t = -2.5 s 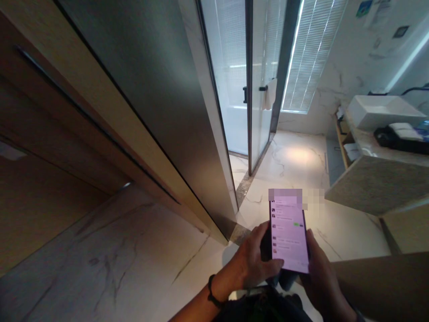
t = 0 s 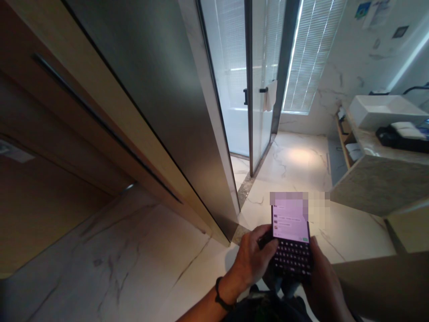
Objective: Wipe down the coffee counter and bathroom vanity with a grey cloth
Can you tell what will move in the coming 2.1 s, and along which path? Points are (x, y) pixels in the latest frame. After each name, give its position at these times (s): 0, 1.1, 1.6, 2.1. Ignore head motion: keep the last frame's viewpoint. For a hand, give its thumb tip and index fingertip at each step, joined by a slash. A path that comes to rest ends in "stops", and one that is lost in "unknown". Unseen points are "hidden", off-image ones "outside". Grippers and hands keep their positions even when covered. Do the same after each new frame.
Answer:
left hand: (278, 243)/(284, 228) (281, 246)/(287, 232) (308, 250)/(289, 217) (295, 247)/(293, 221)
right hand: (299, 260)/(302, 240) (303, 259)/(303, 241) (312, 257)/(300, 248) (311, 265)/(310, 240)

